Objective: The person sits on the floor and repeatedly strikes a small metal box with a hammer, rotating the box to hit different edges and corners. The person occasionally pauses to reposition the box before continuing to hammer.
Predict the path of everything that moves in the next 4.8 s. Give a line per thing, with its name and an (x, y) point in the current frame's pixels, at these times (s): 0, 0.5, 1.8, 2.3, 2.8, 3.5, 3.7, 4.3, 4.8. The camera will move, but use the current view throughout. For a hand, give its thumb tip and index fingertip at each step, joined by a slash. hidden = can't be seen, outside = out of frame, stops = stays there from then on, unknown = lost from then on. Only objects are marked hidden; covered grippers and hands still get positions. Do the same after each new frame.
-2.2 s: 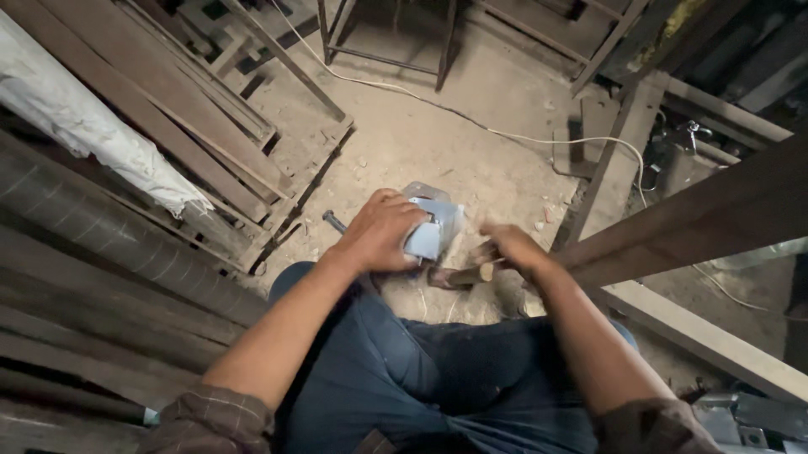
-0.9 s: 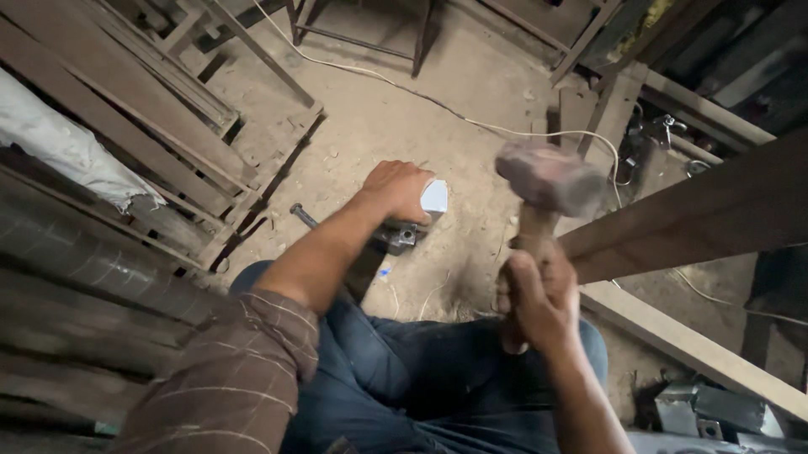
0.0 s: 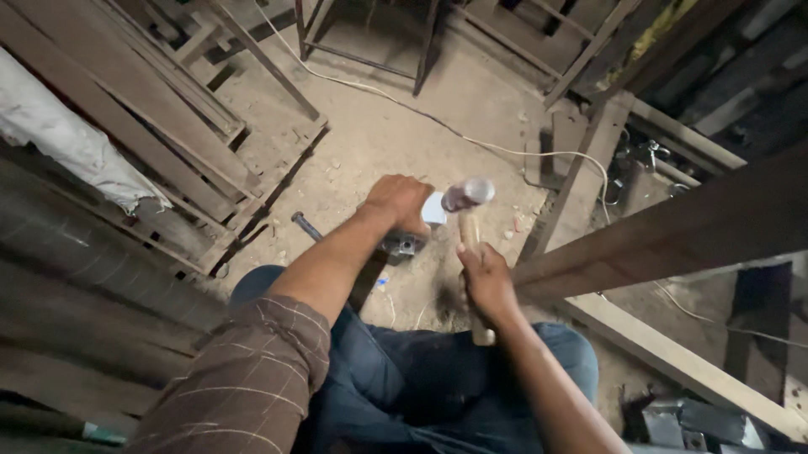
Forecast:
wooden-handled hammer: (470, 233) (463, 311) (449, 256) (466, 272) (470, 300) (475, 298) (474, 287) (461, 227) (467, 239)
metal box with ring handle: (431, 211) (421, 215) (400, 198) (403, 197) (390, 221) (402, 206) (400, 205) (401, 207) (410, 204)
left hand: (424, 230)/(423, 202) (420, 237)/(413, 215) (418, 247)/(417, 235) (416, 247)/(416, 232) (394, 216)/(398, 213) (415, 205)/(408, 193) (412, 205)/(404, 195) (418, 206)/(411, 197) (423, 206)/(417, 198)
right hand: (465, 247)/(469, 260) (445, 330)/(448, 340) (450, 267)/(456, 282) (462, 287)/(464, 309) (458, 314)/(462, 330) (458, 309)/(462, 333) (469, 299)/(465, 319) (463, 238)/(471, 260) (468, 253)/(470, 277)

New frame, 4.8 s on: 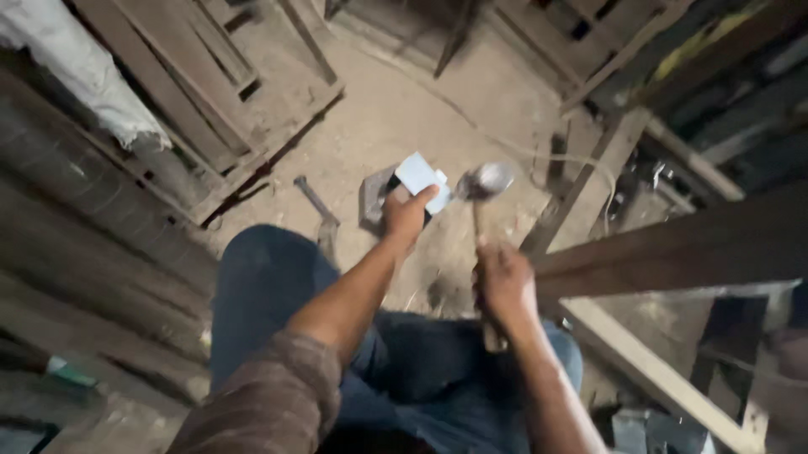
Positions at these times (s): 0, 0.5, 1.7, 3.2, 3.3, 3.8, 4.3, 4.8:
wooden-handled hammer: (484, 224) (496, 216) (419, 291) (422, 317) stops
metal box with ring handle: (422, 184) (421, 183) (425, 200) (466, 288) (440, 296) (613, 432) outside outside
left hand: (435, 188)/(430, 179) (435, 186)/(433, 178) (382, 182)/(402, 173) (401, 280)/(419, 259) (412, 292)/(430, 272) outside outside outside
right hand: (481, 240)/(479, 264) (488, 242)/(483, 264) (425, 306)/(434, 300) (518, 389)/(493, 363) (519, 399)/(486, 368) outside outside outside

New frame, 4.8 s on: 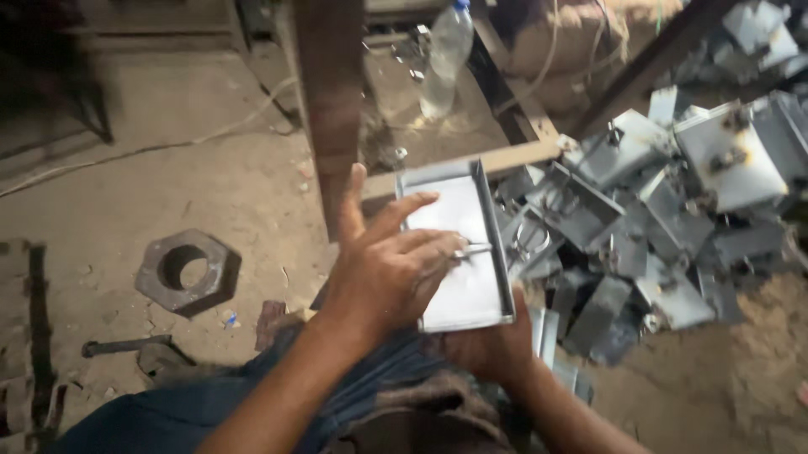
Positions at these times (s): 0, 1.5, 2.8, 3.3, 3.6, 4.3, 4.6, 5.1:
open sheet-metal box: (543, 334) (543, 334) (447, 280) (227, 298) (168, 269) (158, 252) (159, 254) (141, 259)
left hand: (457, 258)/(462, 245) (259, 312)/(247, 310) (318, 311)/(300, 282) (233, 325)/(199, 299) (175, 281)/(148, 270) (185, 270)/(205, 259) (189, 269)/(209, 261) (186, 269)/(183, 260)
right hand: (522, 282)/(443, 274) (704, 371)/(703, 373) (484, 277)/(486, 276) (343, 279)/(336, 277) (385, 299)/(380, 288) (380, 286)/(380, 283) (382, 286)/(382, 281) (387, 284)/(387, 280)

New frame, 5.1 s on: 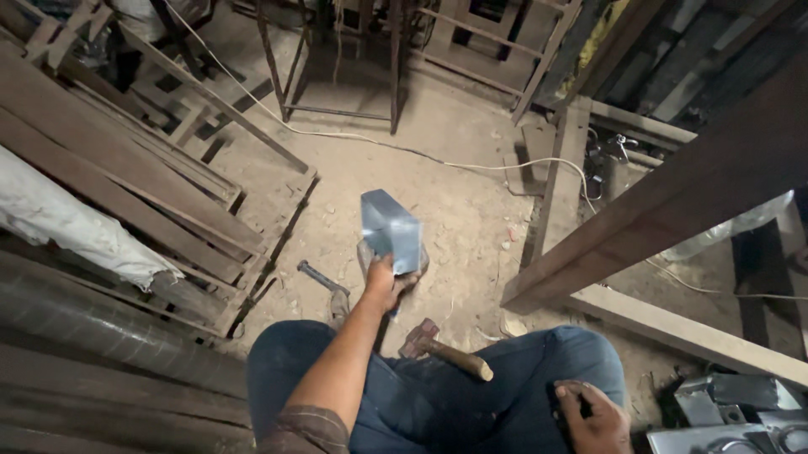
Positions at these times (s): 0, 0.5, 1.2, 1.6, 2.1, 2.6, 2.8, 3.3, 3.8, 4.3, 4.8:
open sheet-metal box: (390, 232) (398, 252) stops
left hand: (402, 255)/(402, 247) (384, 270)/(378, 266) (393, 263)/(375, 259) (409, 296)/(373, 241) (397, 293)/(390, 280) (394, 291)/(390, 281) (395, 291)/(389, 284) (394, 291)/(388, 287) (385, 291)/(387, 287) (370, 276)/(377, 265) (365, 270)/(371, 261)

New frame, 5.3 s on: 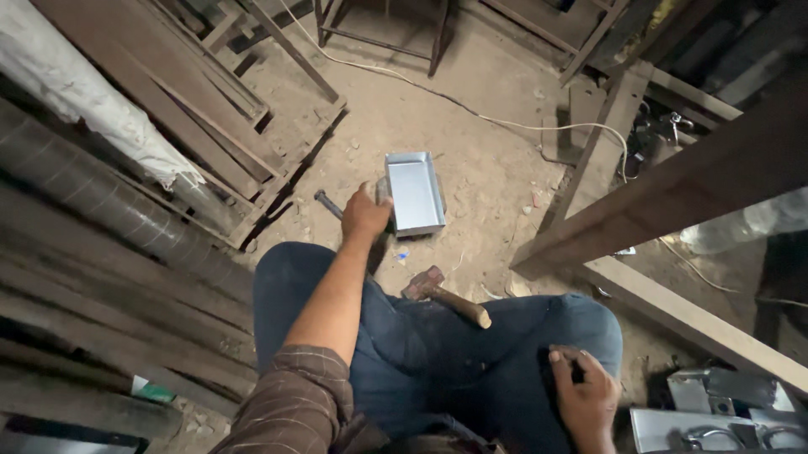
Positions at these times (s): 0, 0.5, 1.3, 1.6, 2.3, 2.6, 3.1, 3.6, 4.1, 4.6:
wooden-handled hammer: (444, 295) (444, 295) (444, 295) (444, 295) (456, 288) (510, 213) (479, 206) (530, 208) (609, 117) (481, 150)
open sheet-metal box: (414, 193) (415, 191) (423, 182) (422, 191) (423, 192) (422, 189) (423, 190) (445, 192) (468, 198) (469, 200)
left hand: (391, 201)/(366, 185) (408, 202)/(383, 194) (392, 184)/(397, 160) (391, 194)/(399, 168) (392, 191)/(398, 167) (393, 191)/(398, 165) (392, 190)/(401, 166) (420, 198)/(418, 177) (436, 208)/(437, 180) (434, 209)/(439, 181)
right hand: (557, 354)/(560, 349) (555, 351)/(558, 346) (552, 347)/(555, 343) (515, 315)/(523, 303) (465, 305)/(473, 308) (518, 245)/(511, 264) (481, 237)/(479, 260) (512, 235)/(511, 252) (582, 153)/(548, 179) (473, 172)/(481, 201)

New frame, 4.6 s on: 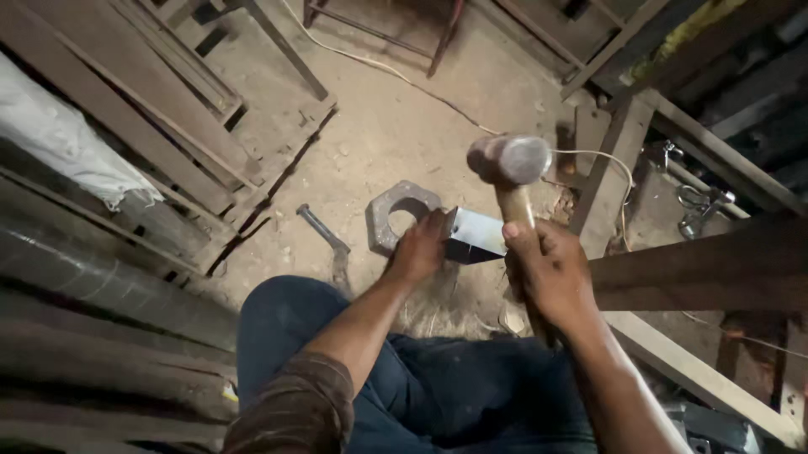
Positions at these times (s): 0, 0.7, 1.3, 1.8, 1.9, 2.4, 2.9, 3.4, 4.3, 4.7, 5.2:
wooden-handled hammer: (518, 208) (486, 224) (575, 291) (498, 253) (506, 241) (499, 254) (511, 234) (466, 300) (457, 312) (458, 313) (455, 305)
open sheet-metal box: (477, 236) (472, 235) (416, 218) (412, 219) (415, 220) (414, 218) (414, 214) (414, 214) (571, 294) (547, 281) (419, 205)
left hand: (436, 239)/(443, 209) (433, 244)/(440, 212) (423, 210)/(429, 197) (423, 216)/(425, 206) (423, 218)/(426, 205) (421, 214)/(424, 204) (424, 210)/(425, 201) (425, 210)/(431, 198) (515, 281)/(536, 249) (486, 273)/(516, 238) (421, 198)/(432, 183)
right hand: (507, 233)/(510, 263) (485, 239)/(488, 266) (566, 301)/(553, 330) (506, 252)/(497, 269) (499, 244)/(494, 272) (491, 263)/(488, 286) (499, 248)/(495, 270) (462, 303)/(464, 320) (443, 314)/(452, 302) (442, 318)/(456, 307) (444, 309)/(445, 314)

